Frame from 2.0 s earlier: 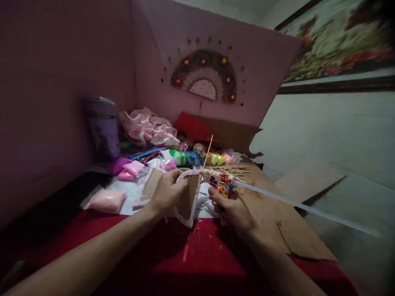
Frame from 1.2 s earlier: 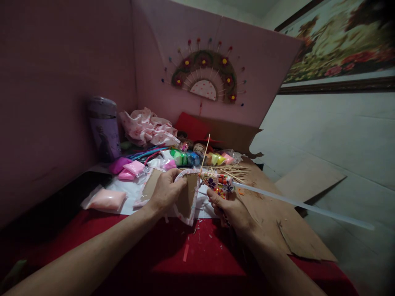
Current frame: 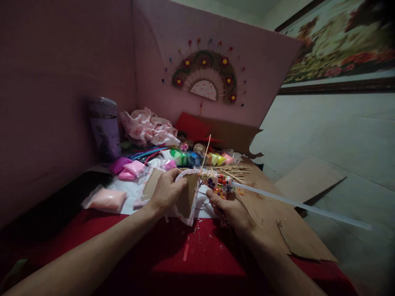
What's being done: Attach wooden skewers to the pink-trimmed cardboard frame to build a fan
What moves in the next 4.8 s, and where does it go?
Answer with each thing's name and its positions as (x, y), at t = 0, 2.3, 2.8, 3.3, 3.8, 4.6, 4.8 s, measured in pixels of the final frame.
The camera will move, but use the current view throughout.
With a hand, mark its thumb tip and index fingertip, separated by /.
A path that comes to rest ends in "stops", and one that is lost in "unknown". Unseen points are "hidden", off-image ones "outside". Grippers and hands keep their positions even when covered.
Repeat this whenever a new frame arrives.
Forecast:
pink-trimmed cardboard frame: (187, 196) (184, 192) (185, 189) (188, 184) (189, 170) (201, 153) (200, 162)
floral hot glue gun: (222, 188) (247, 193) (257, 199) stops
wooden skewer: hidden hidden hidden (224, 172) (190, 177) (165, 160) (154, 156)
left hand: (187, 180)/(189, 180) (183, 176)/(185, 178) (183, 175)/(183, 175) (184, 177)/(187, 167) (188, 168)/(194, 174) (172, 156)/(177, 160) (162, 154)/(164, 159)
right hand: (208, 190)/(205, 197) (256, 200)/(246, 189) (224, 190)/(218, 188) (230, 180)/(228, 178) (199, 182)/(196, 183) (208, 163)/(207, 172) (210, 170)/(212, 178)

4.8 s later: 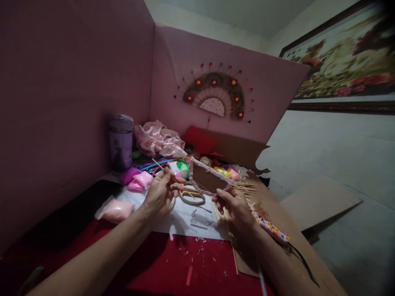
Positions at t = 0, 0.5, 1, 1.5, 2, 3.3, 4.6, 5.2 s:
pink-trimmed cardboard frame: (208, 179) (207, 187) (208, 190) (206, 190) (211, 196) (208, 199) stops
wooden skewer: (165, 171) (169, 171) (168, 174) (175, 175) (183, 183) (172, 177) stops
left hand: (173, 169)/(174, 175) (177, 169)/(176, 172) (178, 171)/(173, 174) (180, 172)/(174, 175) (193, 182)/(188, 186) (184, 174)/(177, 178) stops
right hand: (218, 189)/(219, 196) (217, 195)/(217, 204) (214, 202)/(215, 209) (213, 201)/(209, 195) (211, 201)/(199, 203) (211, 201)/(199, 212) (209, 202)/(202, 220) (210, 202)/(203, 222)

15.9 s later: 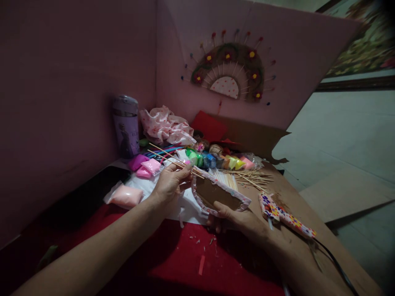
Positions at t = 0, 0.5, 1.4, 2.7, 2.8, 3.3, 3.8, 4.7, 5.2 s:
right hand: (213, 204)/(211, 220) (213, 203)/(211, 223) (212, 204)/(210, 228) (210, 206)/(209, 226) (210, 206)/(209, 226) (210, 208)/(209, 226) (210, 210)/(209, 228) (210, 212)/(207, 221) (210, 213)/(209, 223)

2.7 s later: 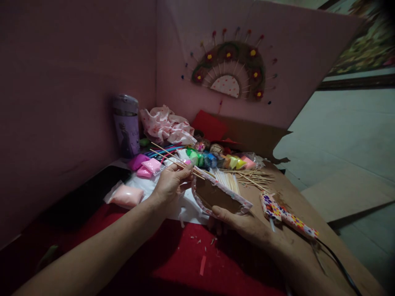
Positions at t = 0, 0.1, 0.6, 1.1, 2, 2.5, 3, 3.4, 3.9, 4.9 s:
right hand: (211, 206)/(210, 226) (211, 206)/(210, 226) (211, 208)/(210, 226) (211, 210)/(210, 229) (211, 212)/(208, 221) (211, 212)/(210, 223) (211, 212)/(210, 220) (210, 214)/(213, 224) (210, 214)/(214, 225) (212, 217)/(208, 222)

